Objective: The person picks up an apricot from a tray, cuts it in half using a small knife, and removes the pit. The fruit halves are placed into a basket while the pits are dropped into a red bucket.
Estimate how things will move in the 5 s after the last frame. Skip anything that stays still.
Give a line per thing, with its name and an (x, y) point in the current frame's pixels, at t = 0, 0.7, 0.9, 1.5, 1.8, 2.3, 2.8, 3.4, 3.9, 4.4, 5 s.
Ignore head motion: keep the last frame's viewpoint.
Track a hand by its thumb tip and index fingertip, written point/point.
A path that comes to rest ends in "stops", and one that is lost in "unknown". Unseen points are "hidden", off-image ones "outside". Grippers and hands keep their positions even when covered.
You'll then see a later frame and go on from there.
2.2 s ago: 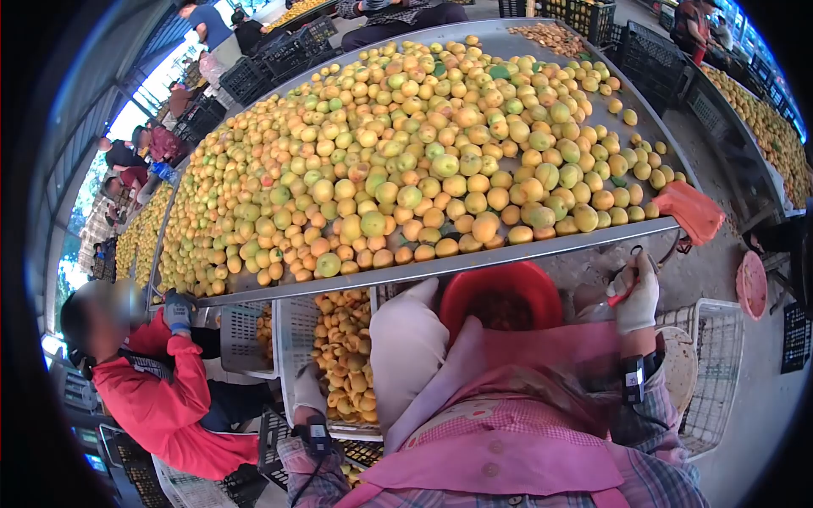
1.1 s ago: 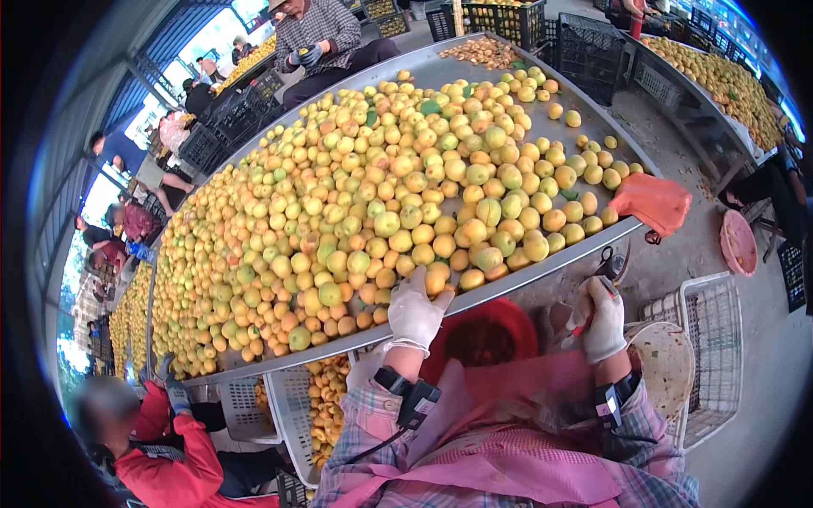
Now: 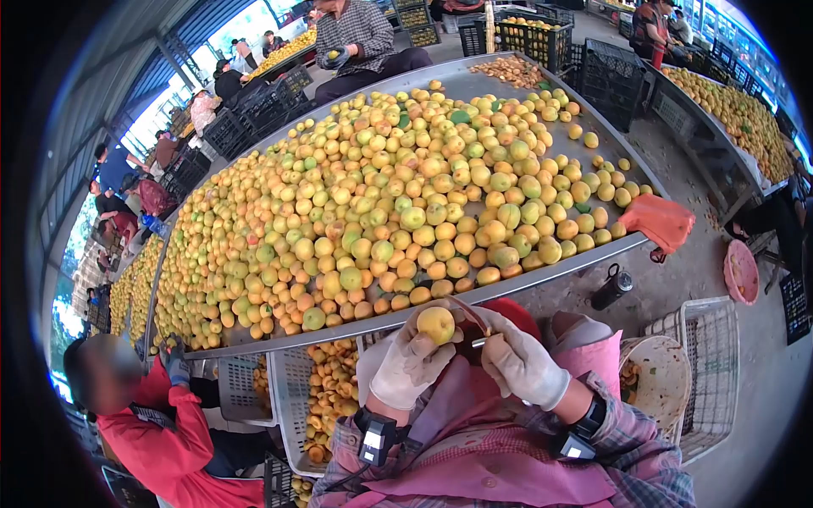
small curved knife with red handle: (484, 334) (468, 333) (467, 338) (463, 326) (475, 320) (494, 332) (486, 337) (487, 340) (483, 334) (485, 344) (485, 344)
yellow-orange apricot: (436, 325) (445, 339) (446, 342) (447, 341) (453, 329) (443, 326) (458, 332) (462, 337) (456, 329) (458, 339) (457, 332)
left hand: (443, 345)/(445, 309) (435, 362)/(453, 315) (444, 366)/(451, 319) (454, 359)/(449, 320) (461, 343)/(453, 313) (433, 342)/(445, 309) (458, 345)/(462, 316) (474, 352)/(464, 324) (465, 344)/(462, 318) (473, 355)/(460, 317) (471, 350)/(459, 316)
right hand: (496, 336)/(473, 309) (463, 345)/(459, 307) (459, 349)/(458, 306) (466, 338)/(456, 300) (489, 311)/(466, 345) (493, 344)/(484, 344) (483, 356)/(489, 341) (481, 357)/(490, 340) (481, 354)/(487, 337) (477, 360)/(480, 342) (472, 357)/(476, 340)

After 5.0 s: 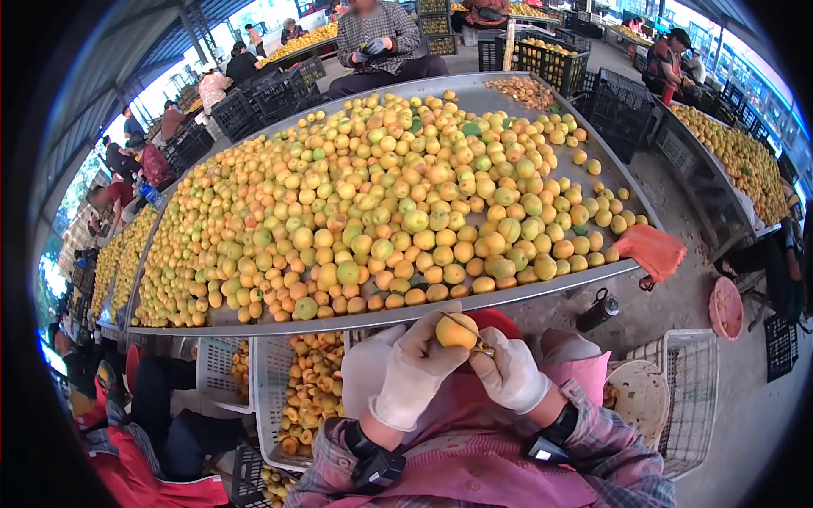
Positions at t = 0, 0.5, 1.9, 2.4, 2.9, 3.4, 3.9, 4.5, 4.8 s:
small curved knife with red handle: (483, 345) (481, 350) hidden hidden hidden hidden (467, 356) (457, 371) (462, 369)
yellow-orange apricot: (457, 331) (456, 332) (452, 348) (453, 374) (450, 393) (451, 370) (455, 357) (402, 355) (316, 392)
left hand: (471, 349)/(461, 316) (473, 350)/(461, 316) (472, 354)/(450, 339) (472, 382)/(456, 357) (469, 404)/(459, 376) (462, 383)/(456, 362) (451, 370)/(453, 351) (399, 364)/(396, 349) (319, 395)/(312, 386)
right hand: (469, 357)/(474, 341) (466, 360)/(474, 344) (451, 383)/(438, 330) (455, 407)/(439, 362) (452, 427)/(433, 385) (451, 401)/(438, 354) (461, 385)/(452, 345) (444, 387)/(430, 340) (455, 381)/(441, 368)

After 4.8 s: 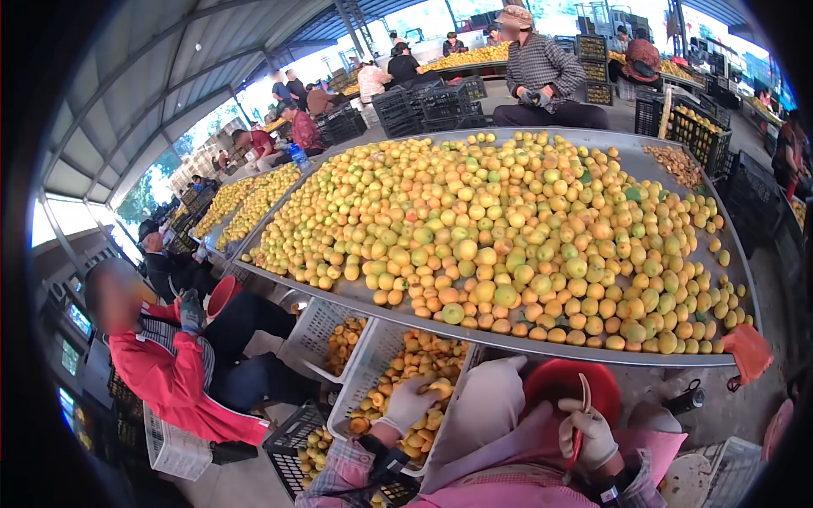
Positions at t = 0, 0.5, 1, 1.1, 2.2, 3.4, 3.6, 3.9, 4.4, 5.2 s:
small curved knife with red handle: (584, 409) (601, 416) (696, 361) (696, 368) (672, 360) (673, 367) (672, 367) (674, 360) (594, 369) (617, 345)
yellow-orange apricot: (437, 390) (498, 387) (581, 374) (596, 380) (592, 400) (590, 425) (590, 423) (587, 417) hidden hidden
left hand: (440, 394)/(433, 384) (418, 408)/(410, 398) (590, 390)/(592, 364) (608, 397)/(609, 374) (606, 417)/(609, 398) (600, 423)/(608, 403) (606, 411)/(609, 403) (593, 378)/(603, 411) (573, 357)/(572, 366) (436, 367)/(434, 370)
right hand: (576, 417)/(566, 403) (603, 420)/(581, 436) (680, 346)/(669, 372) (677, 349)/(671, 372) (651, 351)/(642, 377) (669, 352)/(650, 387) (668, 354)/(649, 389) (669, 345)/(651, 378) (581, 372)/(577, 367) (609, 349)/(608, 349)

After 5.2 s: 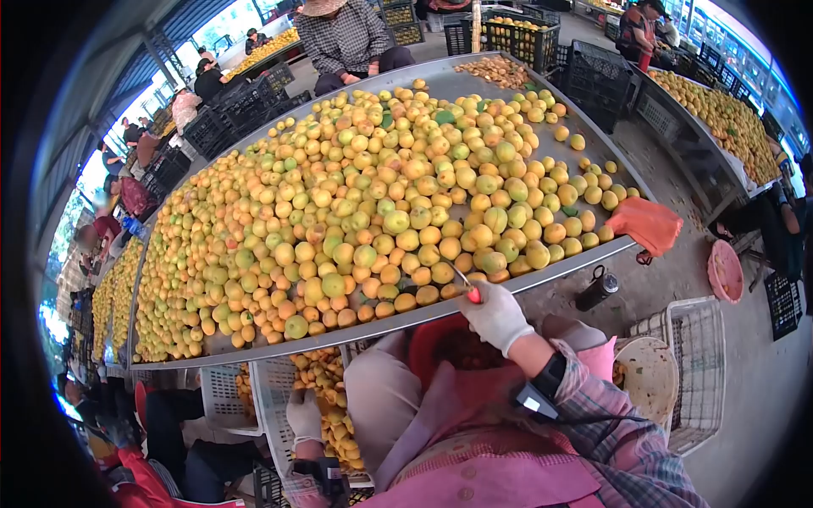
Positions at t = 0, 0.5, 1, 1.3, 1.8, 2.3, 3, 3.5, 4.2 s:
small curved knife with red handle: (470, 290) (441, 240) (435, 239) (433, 282) (451, 322) (440, 344) stops
yellow-orange apricot: (450, 248) (450, 248) (441, 280) (435, 302) (430, 322) (433, 318) (443, 324) stops
left hand: (309, 388)/(311, 389) (324, 354)/(330, 353) (355, 325)/(362, 320) (402, 326)/(388, 293) (430, 349)/(403, 320) (404, 344)/(412, 320) (416, 350)/(420, 326) (418, 349)/(423, 327) (426, 354)/(423, 330)
right hand: (460, 299)/(463, 297) (439, 244)/(447, 240) (429, 255)/(436, 235) (412, 297)/(414, 283) (448, 326)/(433, 320) (438, 356)/(433, 323) (440, 365)/(440, 323) (443, 367)/(439, 339) (440, 366)/(443, 326)

